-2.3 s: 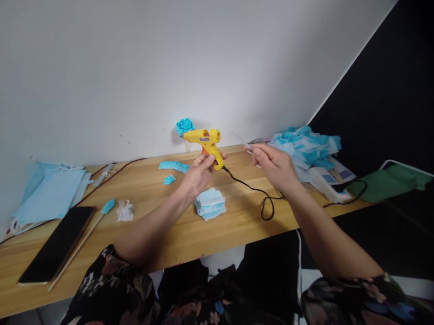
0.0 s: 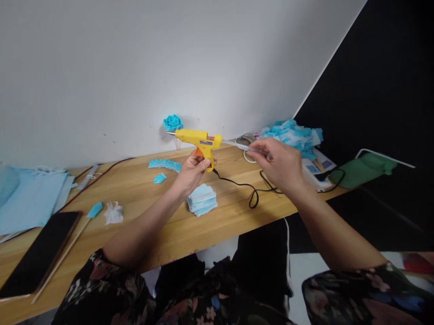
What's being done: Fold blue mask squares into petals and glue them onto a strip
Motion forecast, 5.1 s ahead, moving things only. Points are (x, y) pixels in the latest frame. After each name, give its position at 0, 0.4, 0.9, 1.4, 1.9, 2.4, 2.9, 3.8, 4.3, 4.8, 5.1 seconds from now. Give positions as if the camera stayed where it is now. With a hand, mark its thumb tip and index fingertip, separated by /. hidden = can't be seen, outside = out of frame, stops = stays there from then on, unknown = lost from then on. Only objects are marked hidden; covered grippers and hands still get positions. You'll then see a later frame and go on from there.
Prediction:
yellow hot glue gun: (203, 143) (203, 144) (193, 139) (199, 139) (212, 134) (224, 136) (236, 137) (212, 154) (210, 153) (219, 148) (224, 147)
long translucent glue stick: (248, 149) (248, 147) (239, 134) (242, 142) (250, 142) (259, 138) (266, 135) (244, 150) (243, 155) (256, 160) (261, 164)
folded blue petal: (159, 179) (159, 179) (159, 179) (159, 179) (159, 179) (159, 179) (159, 179) (163, 178) (169, 170) (207, 155) (210, 155)
left hand: (211, 160)/(209, 154) (212, 161)/(210, 155) (206, 152)/(202, 149) (205, 155)/(205, 153) (210, 155)/(210, 157) (147, 154)/(146, 152) (150, 170)/(153, 167) (160, 177)/(160, 179) (177, 171)/(173, 164) (207, 153)/(203, 146) (209, 155)/(205, 147)
right hand: (249, 149)/(248, 146) (249, 146)/(247, 148) (236, 156)/(226, 148) (207, 151)/(199, 151) (214, 134)/(203, 144) unknown

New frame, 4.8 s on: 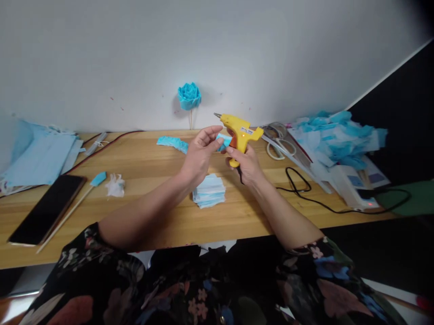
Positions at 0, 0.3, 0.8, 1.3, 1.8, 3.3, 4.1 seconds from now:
yellow hot glue gun: (241, 134) (249, 134) (239, 137) (239, 137) (222, 148) stops
long translucent glue stick: (288, 158) (293, 164) (296, 166) (298, 168) (282, 162) (287, 160) (289, 183)
folded blue petal: (224, 141) (229, 142) (220, 148) (196, 134) (186, 134) stops
left hand: (224, 138)/(221, 129) (226, 140)/(223, 131) (219, 151)/(221, 150) (196, 138)/(193, 139) (189, 137)/(185, 146) stops
right hand: (224, 147)/(226, 138) (229, 144)/(229, 138) (222, 148)/(224, 149) (222, 147)/(225, 143) (220, 153)/(218, 163) (220, 151)/(228, 165) (216, 156)/(220, 155)

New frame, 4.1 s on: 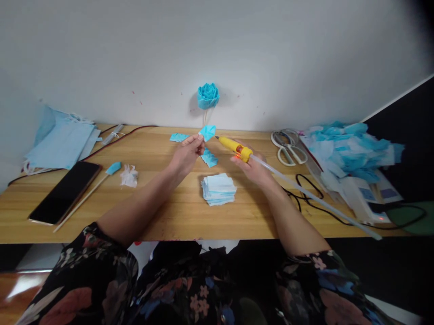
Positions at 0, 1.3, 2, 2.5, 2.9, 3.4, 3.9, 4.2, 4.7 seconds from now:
long translucent glue stick: (302, 190) (274, 153) stops
folded blue petal: (208, 133) (152, 128) (157, 131) (172, 128) (175, 130) stops
strip of blue petals: (207, 157) (207, 157) (207, 157) (201, 152) stops
left hand: (206, 133)/(202, 144) (152, 129)/(150, 137) (156, 134)/(155, 141) (167, 131)/(171, 133) (170, 133)/(174, 136) (171, 134)/(174, 136) stops
right hand: (229, 157)/(232, 156) (197, 130)/(198, 134) (183, 132)/(183, 135) (186, 135)/(189, 134) (185, 134)/(187, 128) (185, 134)/(187, 126) (185, 134)/(184, 125) stops

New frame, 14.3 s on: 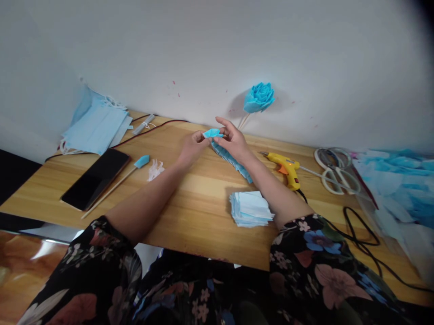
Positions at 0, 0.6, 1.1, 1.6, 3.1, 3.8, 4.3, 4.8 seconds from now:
right hand: (213, 139)/(213, 118) (215, 137)/(214, 119) (215, 139)/(214, 120) (215, 140)/(212, 125) (246, 121)/(243, 106) (242, 141)/(238, 134) (221, 141)/(219, 120) (221, 143)/(219, 123)

